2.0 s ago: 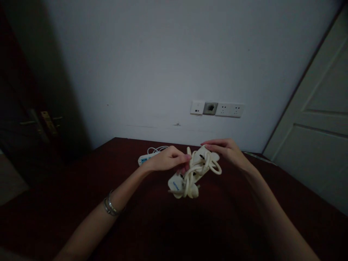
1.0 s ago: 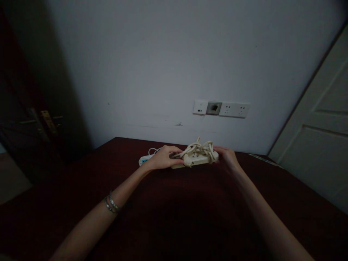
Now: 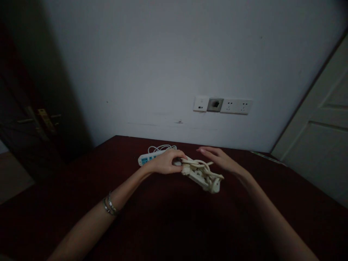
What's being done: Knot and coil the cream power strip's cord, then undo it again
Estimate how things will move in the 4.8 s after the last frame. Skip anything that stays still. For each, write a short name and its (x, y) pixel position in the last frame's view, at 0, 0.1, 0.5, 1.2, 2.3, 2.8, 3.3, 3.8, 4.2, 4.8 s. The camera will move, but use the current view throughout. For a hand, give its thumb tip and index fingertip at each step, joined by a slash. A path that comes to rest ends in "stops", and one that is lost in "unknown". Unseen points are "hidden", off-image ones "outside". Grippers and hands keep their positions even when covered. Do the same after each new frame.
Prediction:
cream power strip with cord: (199, 175) (198, 178) (192, 178) (179, 173) (170, 175) (171, 178) (173, 174) (172, 178) (191, 180) (188, 184)
left hand: (182, 168)/(188, 164) (182, 170)/(188, 166) (175, 169)/(184, 167) (172, 140)/(179, 140) (180, 145)/(176, 147) (185, 148)/(182, 148) (185, 152)/(182, 146) (178, 161)/(183, 148) (182, 162)/(188, 157) (181, 172)/(189, 164)
right hand: (204, 150)/(198, 153) (201, 153)/(192, 161) (192, 170)/(187, 172) (181, 167)/(179, 169) (180, 164)/(177, 168) (179, 170)/(182, 175) (182, 169)/(185, 172) (187, 170)/(193, 173) (195, 165)/(198, 166) (194, 160)/(191, 162)

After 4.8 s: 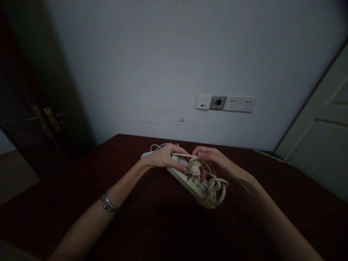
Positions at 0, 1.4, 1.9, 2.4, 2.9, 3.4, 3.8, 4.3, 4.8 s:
cream power strip with cord: (191, 181) (196, 180) (194, 177) (189, 178) (190, 173) (192, 164) (199, 166) (195, 157) (191, 146)
left hand: (184, 169)/(192, 161) (193, 171)/(189, 167) (194, 169)/(188, 165) (190, 164)/(185, 163) (188, 158)/(184, 158) (184, 147)/(182, 150) (187, 150)/(184, 154) (190, 160)/(189, 152) (185, 151)/(181, 144)
right hand: (197, 157)/(194, 160) (197, 163)/(196, 161) (197, 163)/(195, 159) (200, 158)/(194, 155) (200, 150)/(198, 145) (212, 137)/(219, 130) (223, 134)/(234, 128) (224, 132)/(236, 126) (206, 139)/(213, 138)

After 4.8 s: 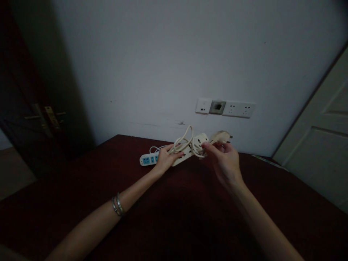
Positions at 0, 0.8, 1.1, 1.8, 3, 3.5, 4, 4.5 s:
cream power strip with cord: (190, 149) (195, 161) (195, 156) (203, 165) (196, 186) (189, 190) (186, 195) (186, 196)
left hand: (185, 154)/(181, 147) (187, 161)/(187, 155) (185, 157)/(185, 155) (178, 164)/(188, 151) (185, 156)/(186, 157) (182, 158)/(183, 158) (183, 159)/(185, 161) (186, 159)/(187, 162)
right hand: (206, 143)/(213, 142) (215, 137)/(215, 142) (216, 137)/(212, 138) (214, 140)/(214, 149) (196, 159)/(193, 166) (191, 164)/(187, 169) (195, 167)/(195, 169) (192, 160)/(188, 151)

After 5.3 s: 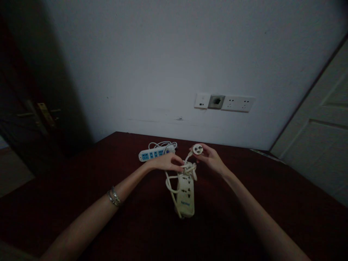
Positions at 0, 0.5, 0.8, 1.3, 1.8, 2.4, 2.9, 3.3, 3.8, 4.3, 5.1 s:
cream power strip with cord: (186, 189) (185, 189) (182, 189) (180, 189) (180, 189) (184, 190) (177, 193) (177, 194) (177, 194) (187, 183) (182, 191)
left hand: (184, 170)/(186, 171) (183, 164)/(186, 167) (183, 159)/(183, 163) (180, 157)/(183, 151) (180, 157)/(183, 151) (177, 158)/(182, 155) (169, 165)/(172, 165) (168, 153)/(173, 153) (190, 191)/(184, 173) (180, 189)/(192, 178) (176, 197)/(188, 191)
right hand: (193, 155)/(193, 149) (197, 154)/(196, 149) (190, 163)/(187, 160) (186, 158)/(187, 165) (186, 167)/(191, 171) (194, 175)/(199, 180) (194, 159)/(196, 164) (196, 155)/(198, 161) (199, 154)/(201, 161) (224, 137)/(225, 144) outside

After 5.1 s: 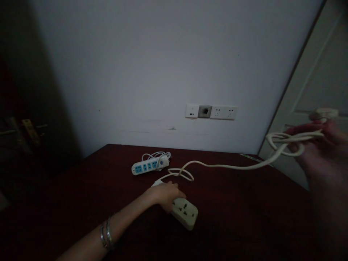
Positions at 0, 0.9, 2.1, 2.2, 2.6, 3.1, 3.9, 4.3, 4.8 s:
left hand: (171, 212)/(184, 204) (170, 179)/(173, 177) (188, 173)/(194, 164) (187, 172)/(193, 164) (189, 179)/(197, 175) (194, 175)/(187, 160) (191, 173)/(187, 160) (184, 164)/(180, 155) (184, 168)/(181, 157)
right hand: (325, 128)/(324, 122) (282, 132)/(286, 131) (197, 151)/(196, 155) (197, 149)/(196, 156) (192, 151)/(188, 147) (192, 150)/(194, 154) (191, 156)/(197, 149) (206, 156)/(203, 151) (210, 154)/(210, 152)

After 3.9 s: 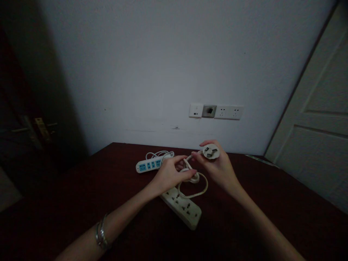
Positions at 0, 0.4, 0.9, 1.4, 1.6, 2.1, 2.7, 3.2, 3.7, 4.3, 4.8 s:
left hand: (195, 172)/(191, 159) (188, 163)/(184, 154) (188, 167)/(185, 156) (192, 174)/(189, 157) (198, 180)/(195, 160) (197, 176)/(191, 154) (189, 162)/(186, 150) (188, 161)/(183, 150) (183, 158)/(184, 153) (183, 159)/(184, 152) (180, 164)/(180, 153)
right hand: (195, 155)/(201, 149) (211, 156)/(208, 150) (215, 153)/(214, 152) (209, 162)/(208, 159) (200, 168)/(199, 164) (196, 173)/(195, 168) (189, 163)/(185, 151) (186, 167)/(188, 148) (190, 166)/(188, 148) (190, 164)/(186, 163) (190, 163)/(186, 160)

